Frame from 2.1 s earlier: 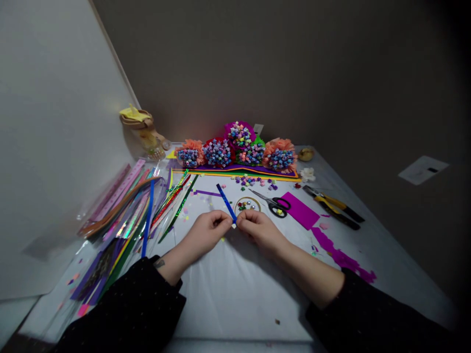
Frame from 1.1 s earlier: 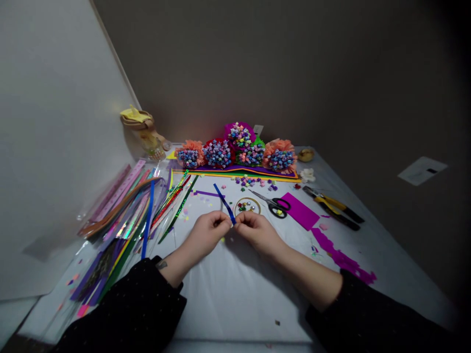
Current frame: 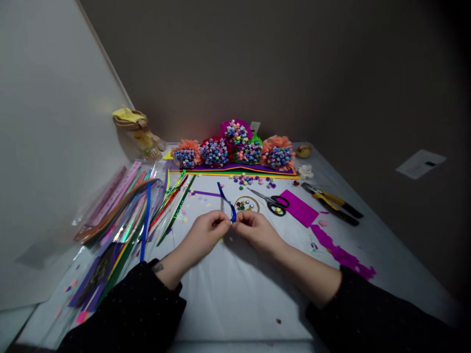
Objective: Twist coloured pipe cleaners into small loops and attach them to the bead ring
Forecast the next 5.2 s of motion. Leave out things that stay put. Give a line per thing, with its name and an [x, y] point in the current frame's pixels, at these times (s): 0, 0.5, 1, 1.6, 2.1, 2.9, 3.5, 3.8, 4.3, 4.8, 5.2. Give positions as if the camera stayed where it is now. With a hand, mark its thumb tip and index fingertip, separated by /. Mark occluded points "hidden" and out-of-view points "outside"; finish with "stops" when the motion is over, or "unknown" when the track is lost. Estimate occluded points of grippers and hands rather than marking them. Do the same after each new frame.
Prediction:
ragged magenta paper scrap: [341, 254] [341, 254] [341, 254] [341, 254] [341, 254] [341, 254] [341, 254] [341, 254] [341, 254] [322, 231] [334, 234]
right hand: [232, 227]/[239, 228] [234, 226]/[240, 227] [235, 228]/[240, 229] [236, 225]/[241, 229] [233, 224]/[235, 226] [232, 221]/[236, 224] [234, 211]/[238, 218] [313, 139]/[321, 167] [382, 293]/[393, 266] [306, 226]/[330, 201] [362, 223]/[360, 225]

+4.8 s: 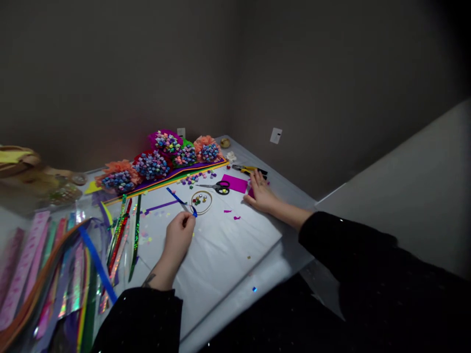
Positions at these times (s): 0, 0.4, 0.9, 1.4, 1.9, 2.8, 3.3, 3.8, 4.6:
right hand: [244, 195]/[250, 172] [265, 177]/[266, 179] [259, 294]/[253, 289] [260, 267]/[258, 272] [263, 272]/[258, 269] [255, 241]/[246, 231] [237, 264]/[219, 234] [251, 214]/[245, 203] unknown

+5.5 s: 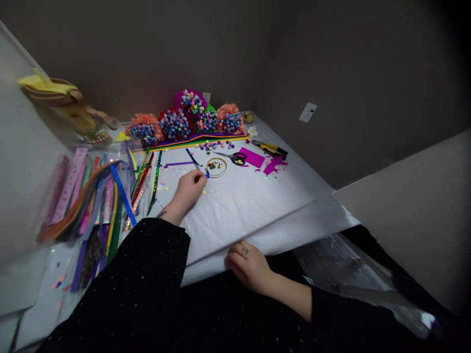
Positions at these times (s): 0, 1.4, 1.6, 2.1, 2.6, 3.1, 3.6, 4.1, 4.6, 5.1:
shiny blue paper strip: [201, 166] [201, 165] [200, 163] [200, 164] [198, 164] [201, 163] [201, 162] [195, 168] [177, 174] [173, 172]

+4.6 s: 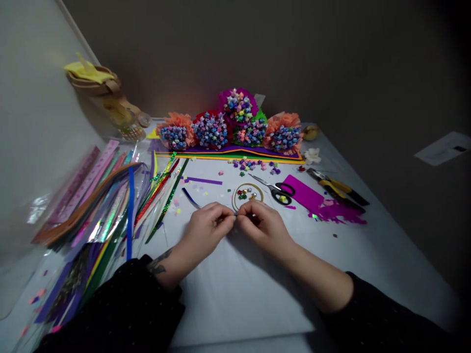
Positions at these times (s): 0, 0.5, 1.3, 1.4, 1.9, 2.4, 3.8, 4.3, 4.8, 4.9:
shiny blue paper strip: [194, 201] [190, 198] [243, 208] [221, 216] [214, 221] [215, 223] [243, 222] [239, 225] stops
left hand: [231, 218]/[233, 221] [231, 216]/[233, 217] [237, 223]/[238, 210] [238, 224]/[238, 219] [229, 216]/[229, 222] [232, 217]/[232, 223] stops
right hand: [242, 218]/[241, 222] [241, 217]/[242, 220] [244, 209]/[247, 216] [242, 211]/[245, 218] [238, 218]/[242, 222] [241, 215]/[243, 222] [244, 216]/[242, 223] [242, 225]/[244, 230] stops

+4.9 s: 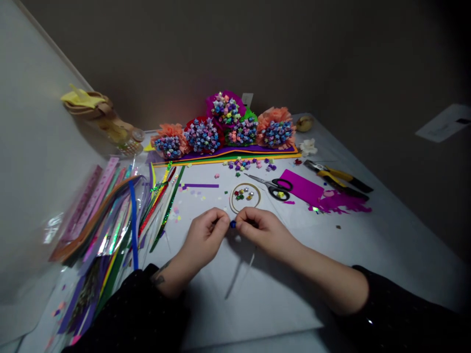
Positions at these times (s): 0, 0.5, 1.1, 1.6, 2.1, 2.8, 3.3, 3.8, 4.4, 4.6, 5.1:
shiny blue paper strip: [235, 226] [234, 220] [250, 223] [236, 204] [227, 214] [223, 215] [224, 218] [219, 213] [215, 226] [240, 243] [257, 248]
left hand: [228, 219]/[228, 228] [226, 219]/[225, 227] [228, 224]/[227, 234] [231, 226]/[229, 234] stops
right hand: [238, 226]/[241, 232] [241, 218]/[241, 218] [239, 222]/[238, 227] [239, 225]/[240, 229] [240, 224]/[242, 229] [236, 227]/[232, 224] [238, 227]/[232, 226] [239, 223]/[240, 228] [243, 226]/[242, 229] [242, 225]/[242, 230] [239, 222]/[239, 228]

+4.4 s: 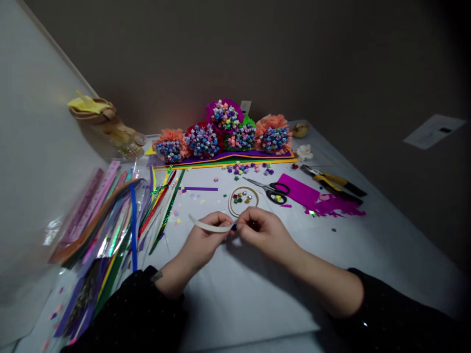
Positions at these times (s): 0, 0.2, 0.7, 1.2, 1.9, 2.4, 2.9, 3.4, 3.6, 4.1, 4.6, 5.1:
shiny blue paper strip: [215, 228] [238, 245] [255, 251] [237, 227] [236, 225] [234, 222] [234, 223] [226, 217] [228, 221] [211, 224] [254, 257] [232, 228]

